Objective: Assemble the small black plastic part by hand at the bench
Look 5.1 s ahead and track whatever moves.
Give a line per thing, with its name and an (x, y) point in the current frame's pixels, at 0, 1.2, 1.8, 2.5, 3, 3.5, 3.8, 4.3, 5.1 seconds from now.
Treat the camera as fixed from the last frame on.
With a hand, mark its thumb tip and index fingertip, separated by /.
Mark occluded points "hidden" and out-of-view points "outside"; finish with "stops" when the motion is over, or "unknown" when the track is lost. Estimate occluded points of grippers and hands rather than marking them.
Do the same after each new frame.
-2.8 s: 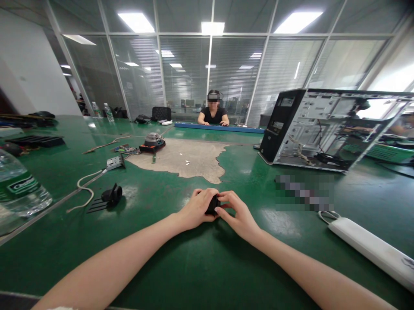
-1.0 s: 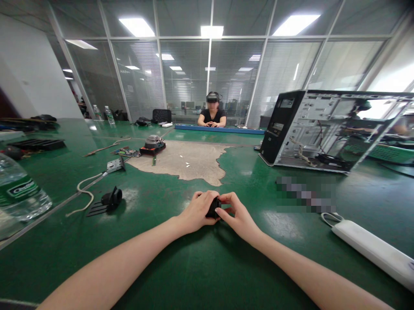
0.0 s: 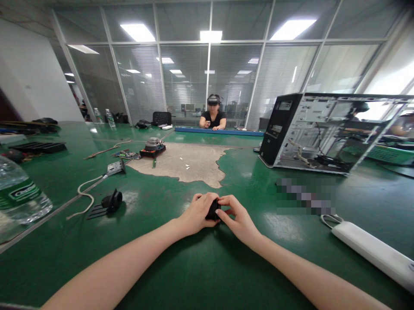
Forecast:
right hand: (219, 211)/(218, 206) (218, 212)/(218, 203) (225, 208)/(228, 201) (220, 212)/(215, 202) (218, 211)/(218, 208) stops

